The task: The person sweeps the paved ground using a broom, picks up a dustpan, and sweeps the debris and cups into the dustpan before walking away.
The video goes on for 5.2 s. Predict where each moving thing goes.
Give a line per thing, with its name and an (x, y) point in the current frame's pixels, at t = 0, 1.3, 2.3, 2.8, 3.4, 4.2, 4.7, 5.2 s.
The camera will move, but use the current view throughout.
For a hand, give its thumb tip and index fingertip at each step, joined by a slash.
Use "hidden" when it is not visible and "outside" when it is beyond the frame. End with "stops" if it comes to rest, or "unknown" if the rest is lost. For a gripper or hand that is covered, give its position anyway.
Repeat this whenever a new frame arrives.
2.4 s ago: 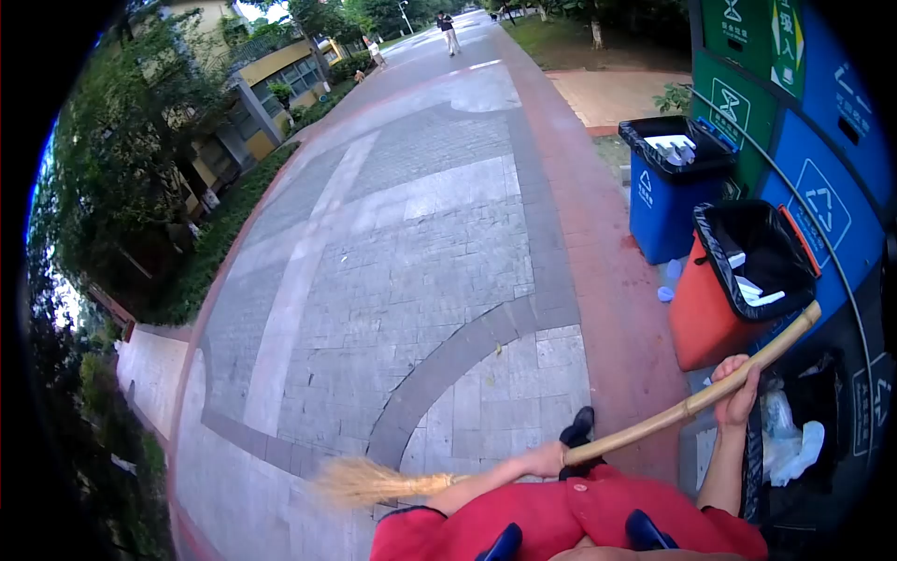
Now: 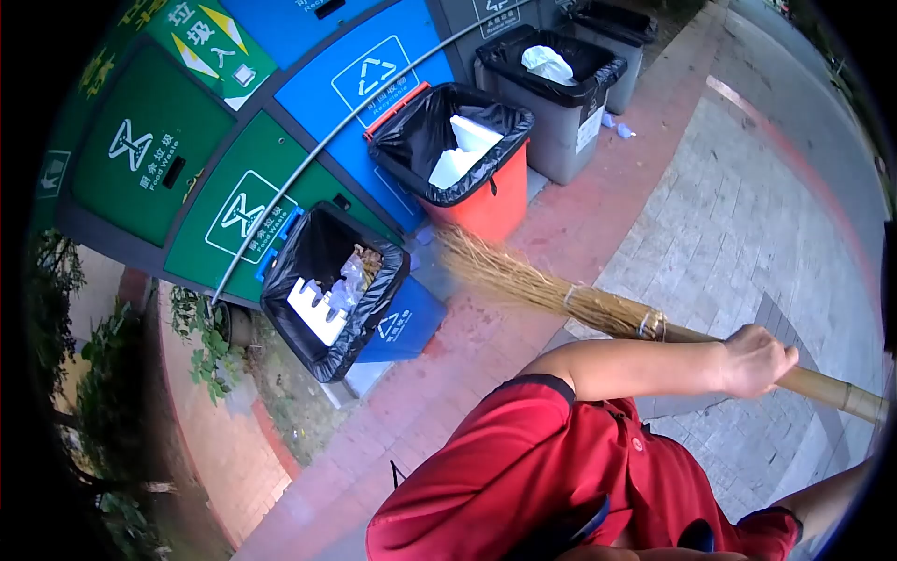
bamboo straw broom: (673, 334) (660, 382) (723, 245) (758, 232) (824, 266) (852, 306) (854, 282) (841, 422)
small plastic cup: hidden hidden (677, 174) (738, 127) (763, 173) stops
small plastic cup: hidden hidden (655, 245) (655, 245) (655, 245) (834, 226) (689, 123) (689, 123)
small plastic cup: hidden hidden (665, 261) (665, 261) (665, 261) (835, 249) (757, 183) (757, 183)
left hand: (765, 381)/(775, 360) (661, 403)/(667, 397) (690, 262)/(693, 259) (789, 262)/(792, 257) (800, 267)/(801, 264) (822, 318)/(823, 316) (854, 290)/(854, 290) (807, 445)/(805, 445)

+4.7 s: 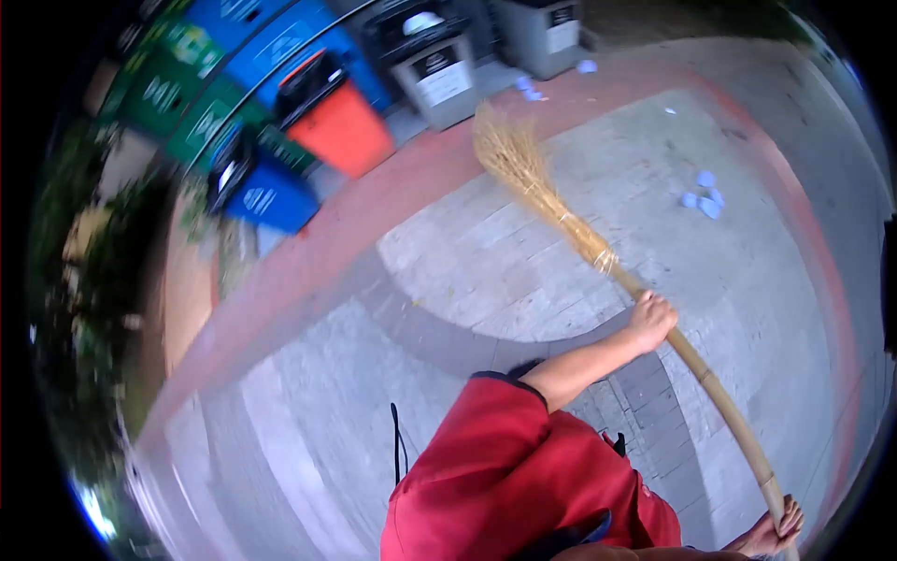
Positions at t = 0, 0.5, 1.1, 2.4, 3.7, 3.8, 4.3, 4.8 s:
bamboo straw broom: (645, 297) (473, 503) (678, 418) (515, 332) (598, 38) (576, 41) (342, 130) (375, 114)
left hand: (665, 324)/(666, 324) (468, 491)/(464, 486) (686, 415)/(688, 414) (545, 344)/(548, 338) (602, 86)/(605, 84) (580, 94)/(584, 92) (335, 143)/(334, 146) (390, 125)/(389, 130)
right hand: (797, 531)/(788, 533) (642, 465)/(642, 462) unknown

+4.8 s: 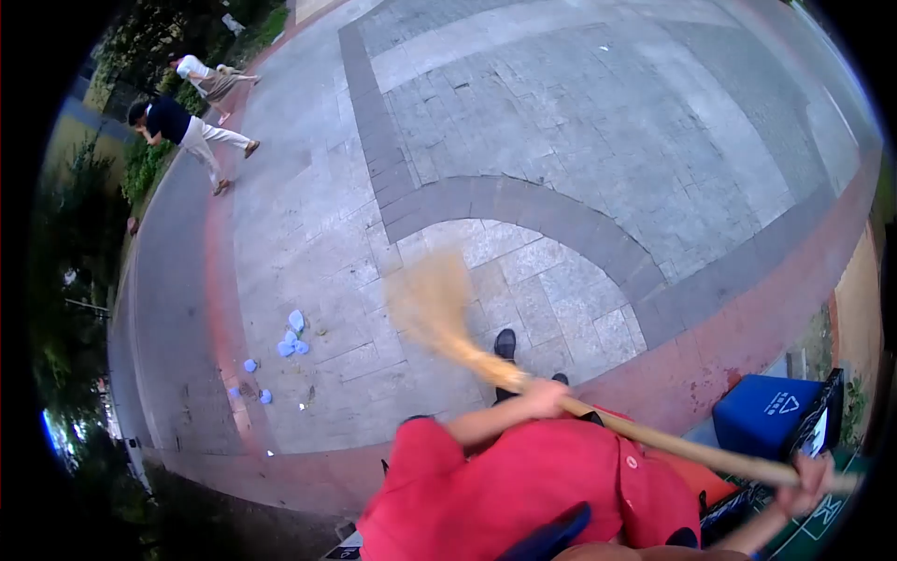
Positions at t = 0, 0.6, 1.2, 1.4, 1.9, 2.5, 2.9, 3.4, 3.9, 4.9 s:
bamboo straw broom: (561, 400) (617, 239) (388, 245) (412, 177) (428, 79) (353, 38) outside outside outside outside
left hand: (558, 407)/(562, 401) (640, 291)/(645, 279) (404, 277)/(404, 272) (445, 202)/(442, 195) (466, 108)/(464, 100) (368, 64)/(367, 59) (414, 12)/(415, 9) outside outside outside

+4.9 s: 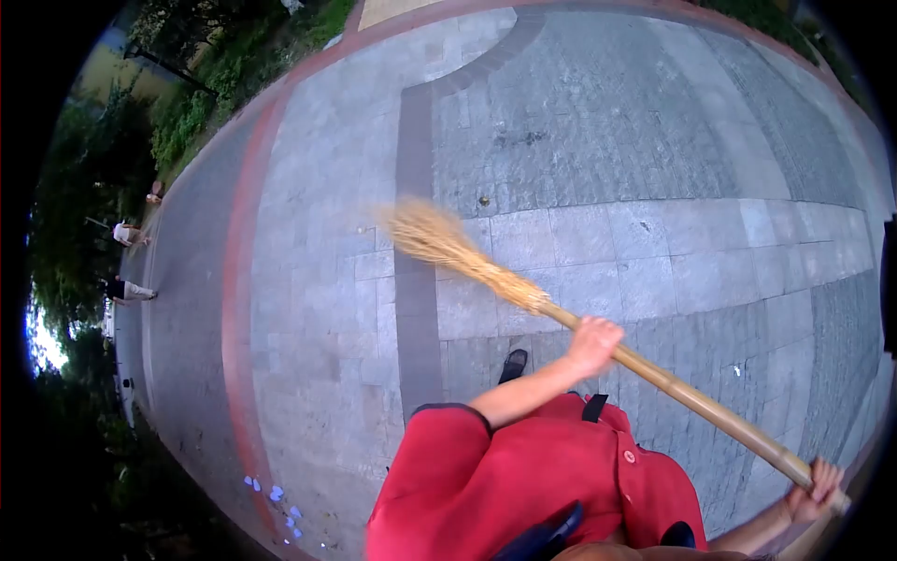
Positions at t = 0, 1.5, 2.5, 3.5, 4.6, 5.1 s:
bamboo straw broom: (589, 334) (587, 240) (610, 241) (611, 252) (623, 249) (636, 259)
left hand: (608, 348)/(614, 341) (598, 262)/(595, 258) (626, 260)/(626, 255) (608, 271)/(608, 268) (643, 259)/(640, 255) (648, 277)/(646, 273)

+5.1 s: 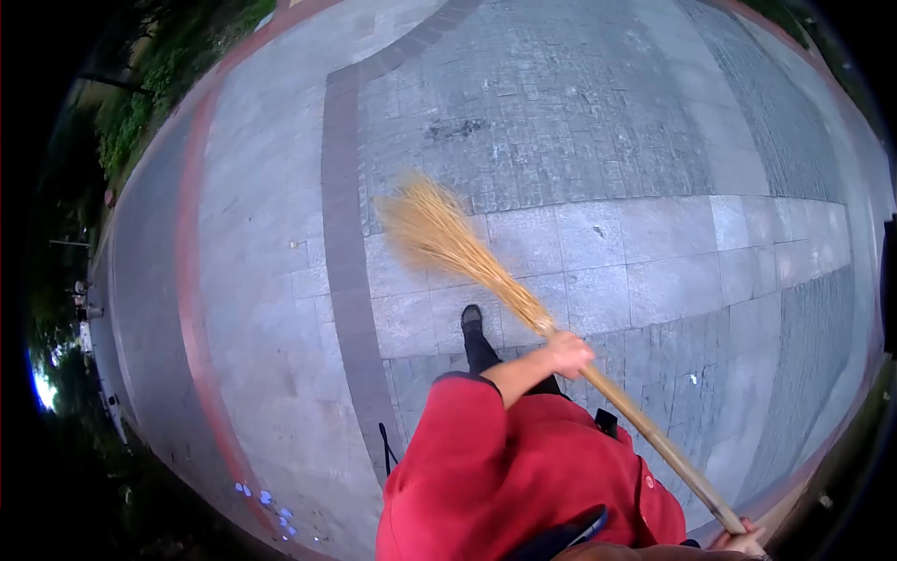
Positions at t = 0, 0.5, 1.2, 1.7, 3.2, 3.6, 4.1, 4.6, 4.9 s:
bamboo straw broom: (565, 351) (582, 369) (575, 374) (576, 377) (520, 372) (589, 364) (463, 367) (487, 355) (408, 387)
left hand: (577, 371)/(576, 365) (609, 407)/(611, 402) (611, 410)/(608, 405) (616, 424)/(617, 418) (523, 378)/(521, 371) (616, 392)/(615, 388) (468, 357)/(463, 355) (507, 359)/(505, 352) (413, 376)/(409, 371)
right hand: (763, 525)/(751, 524) (802, 536)/(793, 537) (805, 531)/(796, 533) (797, 538)/(790, 543) (753, 499)/(745, 502) unknown

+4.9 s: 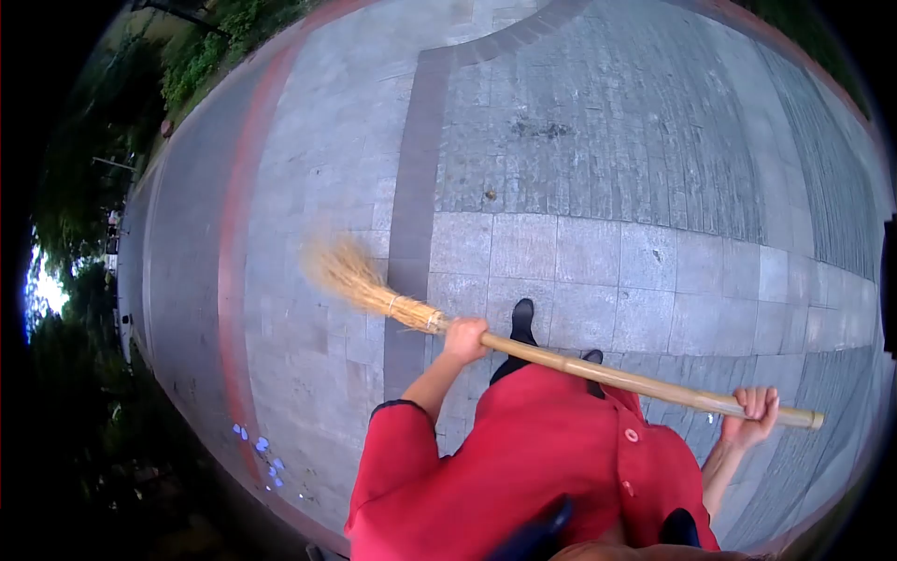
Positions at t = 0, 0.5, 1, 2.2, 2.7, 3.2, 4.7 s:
bamboo straw broom: (498, 344) (419, 274) (369, 212) (369, 194) (401, 208) (454, 222) (522, 284)
left hand: (486, 342)/(484, 336) (443, 309)/(441, 308) (416, 266)/(413, 264) (414, 246)/(412, 245) (431, 262)/(429, 258) (470, 257)/(461, 256) (542, 295)/(540, 285)
right hand: (780, 395)/(770, 405) (665, 113)/(654, 101) outside outside (569, 2)/(574, 13) (780, 101)/(777, 105) (848, 275)/(840, 303)

